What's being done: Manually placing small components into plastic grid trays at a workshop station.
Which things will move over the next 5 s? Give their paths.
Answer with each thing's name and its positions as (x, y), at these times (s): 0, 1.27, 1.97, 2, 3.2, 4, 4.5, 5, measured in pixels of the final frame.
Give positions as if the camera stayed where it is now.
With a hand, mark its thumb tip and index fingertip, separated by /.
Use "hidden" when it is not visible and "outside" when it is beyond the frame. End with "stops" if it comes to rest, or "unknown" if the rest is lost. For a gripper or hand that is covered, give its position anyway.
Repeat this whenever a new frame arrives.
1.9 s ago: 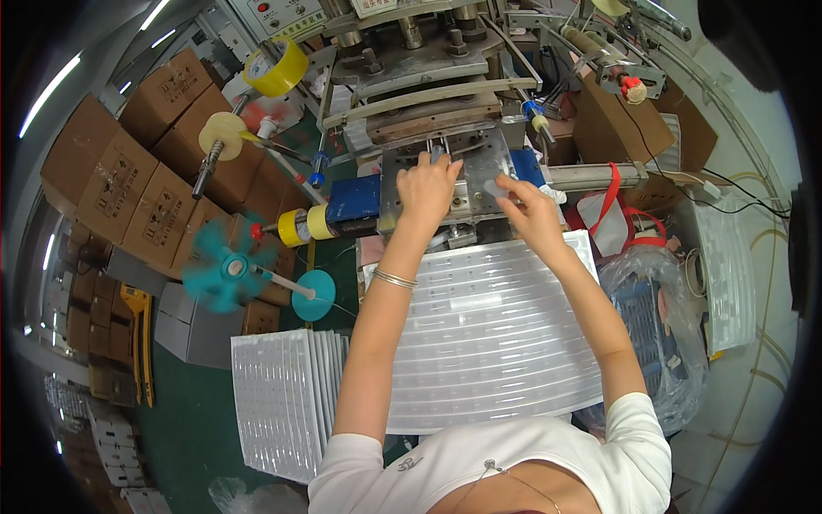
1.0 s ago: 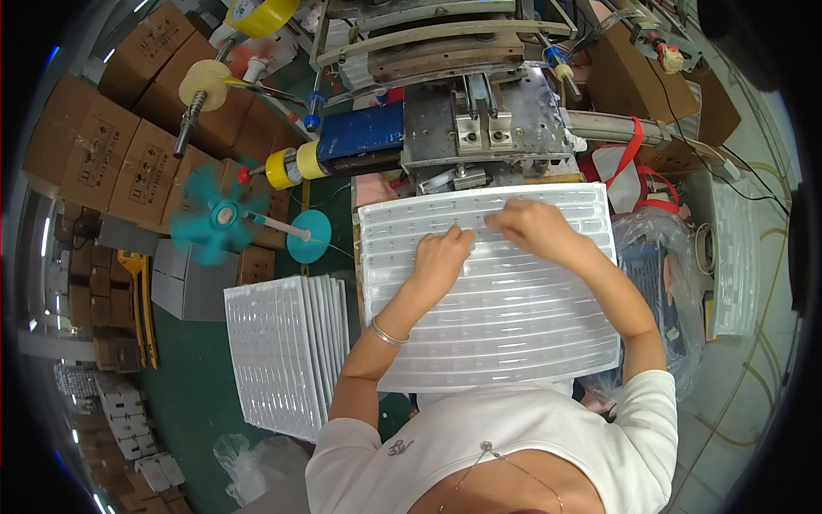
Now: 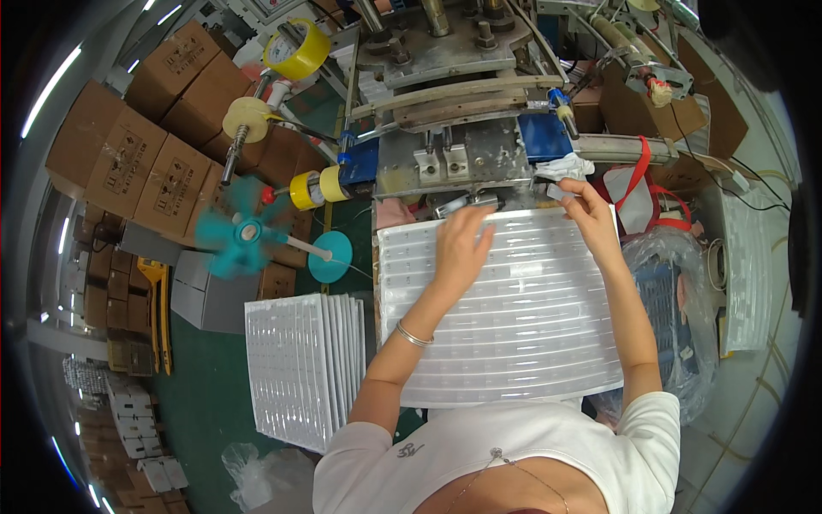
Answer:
small clear plastic component: hidden (476, 213) (439, 226) (439, 224) hidden hidden hidden hidden
small clear plastic component: (559, 193) (480, 118) hidden hidden (503, 212) (560, 255) hidden hidden
small clear plastic component: hidden hidden hidden hidden (485, 121) (482, 128) (477, 134) (472, 140)
small clear plastic component: hidden hidden hidden hidden hidden (575, 229) (581, 200) (499, 133)
left hand: (494, 233)/(491, 212) (489, 220)/(476, 206) (429, 207)/(432, 205) (434, 210)/(435, 204) (512, 223)/(503, 201) (548, 275)/(552, 267) (505, 235)/(511, 219) (480, 153)/(472, 132)
right hand: (562, 202)/(558, 190) (535, 216)/(526, 201) (522, 236)/(517, 212) (523, 234)/(519, 211) (496, 135)/(496, 111) (572, 248)/(571, 233) (581, 211)/(576, 191) (507, 148)/(508, 126)

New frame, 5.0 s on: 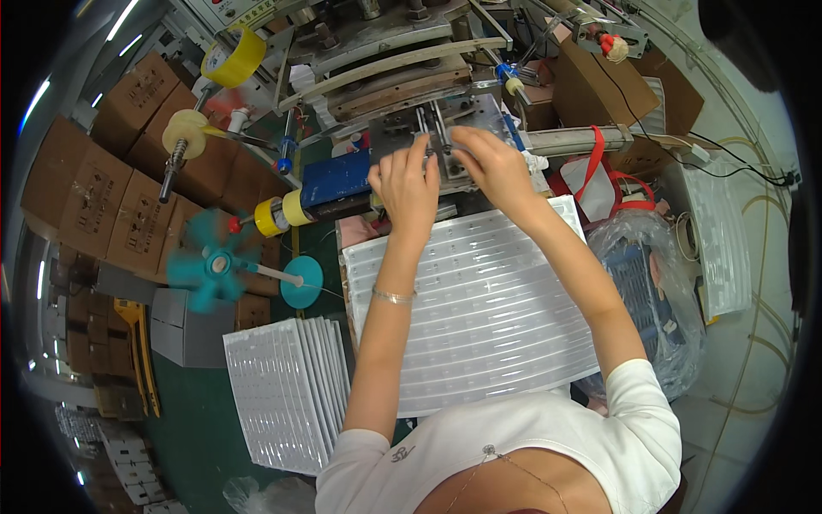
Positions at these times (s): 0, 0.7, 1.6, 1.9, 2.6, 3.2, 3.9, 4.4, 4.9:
small clear plastic component: (425, 149) (428, 225) (421, 234) hidden hidden hidden hidden hidden hidden
small clear plastic component: (450, 139) (433, 126) (433, 126) (433, 126) (463, 215) (526, 244) hidden hidden hidden
small clear plastic component: hidden hidden (530, 187) (514, 172) (439, 126) (437, 134) (427, 142) (420, 148) (500, 219)
small clear plastic component: hidden hidden hidden hidden hidden hidden (548, 182) (445, 139) (441, 129)
left hand: (433, 160)/(423, 142) (420, 216)/(427, 217) (419, 247)/(423, 238) (416, 200)/(408, 180) (469, 221)/(462, 199) (518, 261)/(523, 251) (461, 222)/(455, 203) (430, 159)/(421, 142) (509, 227)/(499, 206)
right hand: (459, 153)/(457, 131) (523, 192)/(519, 178) (534, 191)/(536, 181) (518, 186)/(515, 168) (445, 136)/(446, 117) (568, 253)/(565, 255) (548, 189)/(547, 181) (451, 146)/(448, 128) (479, 140)/(481, 121)

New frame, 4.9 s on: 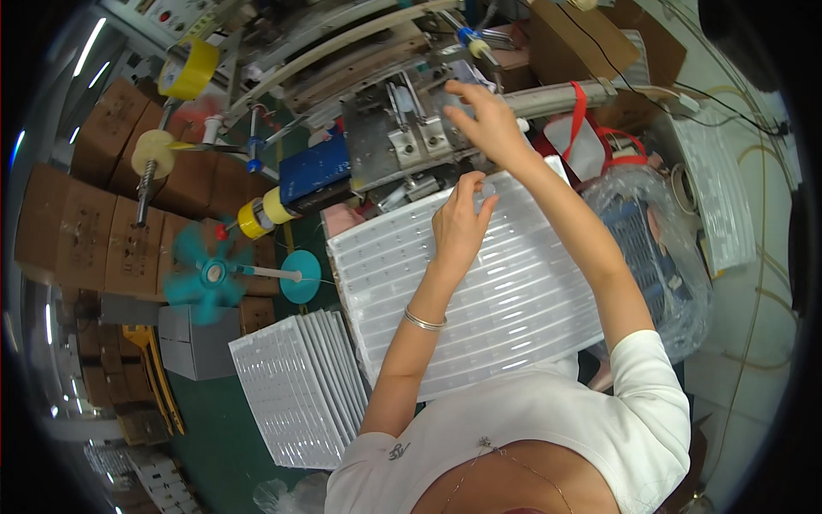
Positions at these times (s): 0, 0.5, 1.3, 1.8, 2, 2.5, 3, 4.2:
small clear plastic component: (485, 189) (542, 199) hidden hidden hidden hidden hidden hidden
small clear plastic component: (403, 99) (403, 99) (403, 99) (403, 99) (403, 99) (358, 175) (330, 242) hidden
small clear plastic component: hidden hidden hidden hidden (443, 174) (404, 98) stops
left hand: (494, 197)/(480, 176) (543, 223)/(544, 212) (326, 230)/(322, 218) (339, 223)/(330, 207) (413, 146)/(396, 124) (376, 190)/(369, 170) (327, 249)/(328, 229) (387, 195)/(387, 181)
right hand: (450, 110)/(450, 91) (570, 134)/(568, 125) (451, 221)/(441, 211) (395, 289)/(375, 281) (450, 186)/(448, 171) (410, 112)/(405, 103) (408, 229)/(397, 218) (456, 216)/(452, 204)

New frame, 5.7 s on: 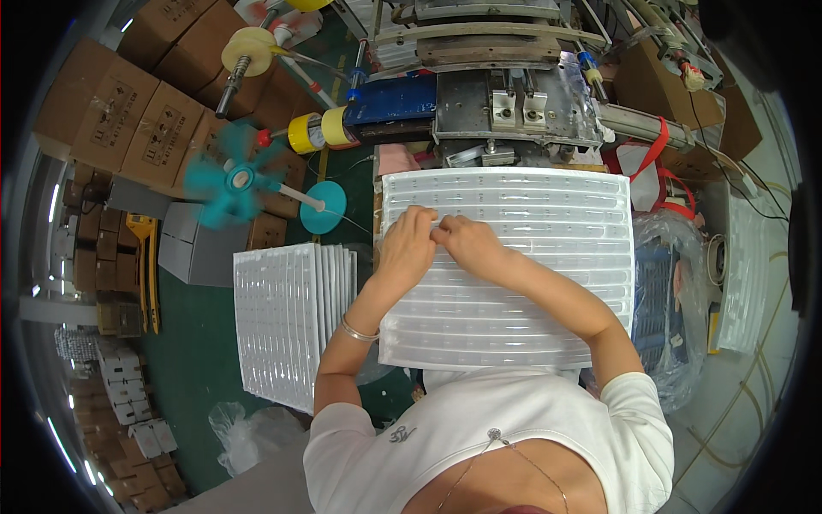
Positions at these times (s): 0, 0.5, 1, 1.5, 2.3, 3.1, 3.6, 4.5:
small clear plastic component: (515, 80) (496, 73) (478, 67) (406, 166) (443, 243) hidden hidden hidden
small clear plastic component: hidden (532, 170) (549, 106) (512, 65) (516, 84) (516, 84) (459, 139) (467, 235)
small clear plastic component: hidden hidden hidden hidden hidden (553, 139) (509, 62) (514, 82)
left hand: (422, 238)/(427, 215) (428, 242)/(447, 208) (502, 83)/(492, 65) (394, 142)/(406, 152) (433, 249)/(432, 241) (486, 107)/(475, 87) (466, 146)/(460, 122) (465, 247)/(469, 222)
right hand: (455, 247)/(439, 240) (527, 181)/(532, 168) (547, 122)/(550, 101) (515, 77)/(517, 62) (480, 248)/(470, 244) (555, 149)/(550, 128) (510, 78)/(508, 68) (507, 238)/(494, 225)

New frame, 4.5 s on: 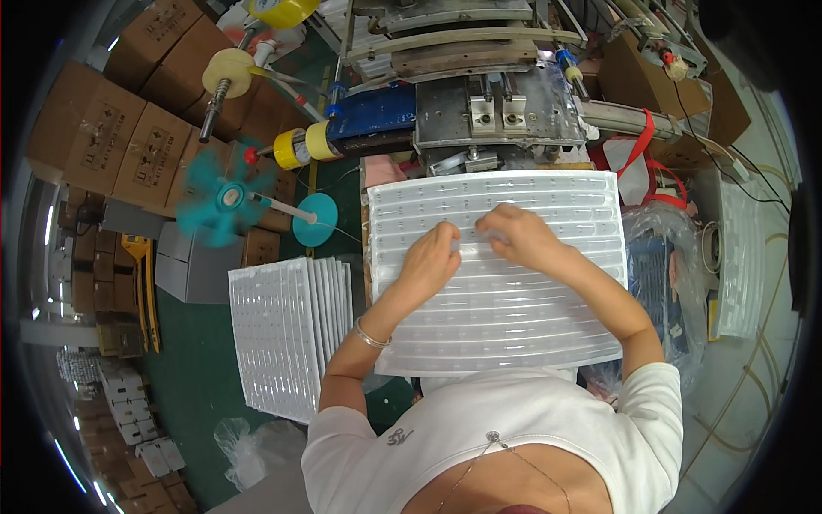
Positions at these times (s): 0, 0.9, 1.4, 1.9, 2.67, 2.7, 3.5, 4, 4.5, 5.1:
small clear plastic component: (496, 85) (450, 73) (467, 169) (448, 195) (442, 188) (442, 184) hidden hidden hidden hidden
small clear plastic component: hidden (532, 121) (495, 64) (490, 72) hidden hidden (484, 159) (482, 243) hidden hidden
small clear plastic component: hidden hidden hidden hidden (529, 190) (533, 183) (498, 66) (497, 77) stops
small clear plastic component: hidden hidden hidden hidden hidden hidden hidden hidden (532, 226) (571, 163)
left hand: (455, 254)/(458, 229) (477, 95)/(465, 72) (482, 175)/(470, 162) (458, 191)/(449, 189) (439, 195)/(444, 179) (440, 192)/(445, 174) (487, 165)/(478, 147) (477, 259)/(477, 244) (508, 247)/(513, 239) (490, 215)/(485, 195)
right hand: (496, 243)/(483, 231) (531, 138)/(529, 115) (494, 80)/(492, 67) (518, 205)/(511, 196) (529, 202)/(524, 188) (531, 196)/(527, 182) (493, 85)/(494, 72) (525, 191)/(523, 172) (543, 239)/(537, 229) (579, 176)/(575, 163)

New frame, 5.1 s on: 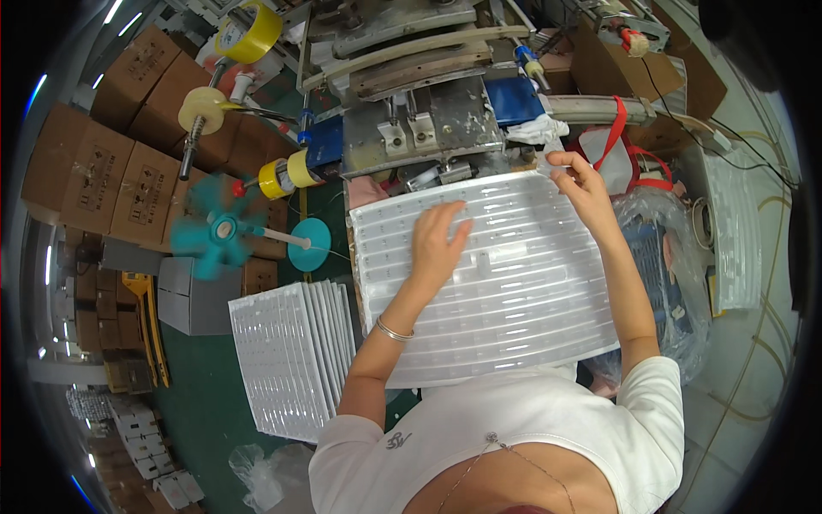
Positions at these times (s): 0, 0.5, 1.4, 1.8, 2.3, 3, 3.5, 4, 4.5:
small clear plastic component: (449, 93) (448, 94) (493, 256) hidden hidden hidden hidden hidden hidden
small clear plastic component: (546, 163) (473, 96) (455, 90) (455, 90) (455, 90) (445, 168) (531, 236) hidden hidden
small clear plastic component: hidden hidden hidden (538, 210) (528, 157) (455, 83) stops
left hand: (469, 225)/(462, 206) (456, 108)/(448, 91) (486, 273)/(490, 266) (497, 262)/(486, 252) (426, 174)/(423, 154) (459, 163)/(446, 149) (529, 248)/(523, 238) (518, 260)/(510, 243) (532, 255)/(532, 238)
right hand: (552, 176)/(547, 163) (472, 108)/(472, 89) (541, 250)/(529, 244) (540, 228)/(539, 209) (533, 171)/(527, 148) (455, 94)/(454, 81) (545, 216)/(537, 208) (565, 208)/(561, 191) (572, 177)/(569, 171)

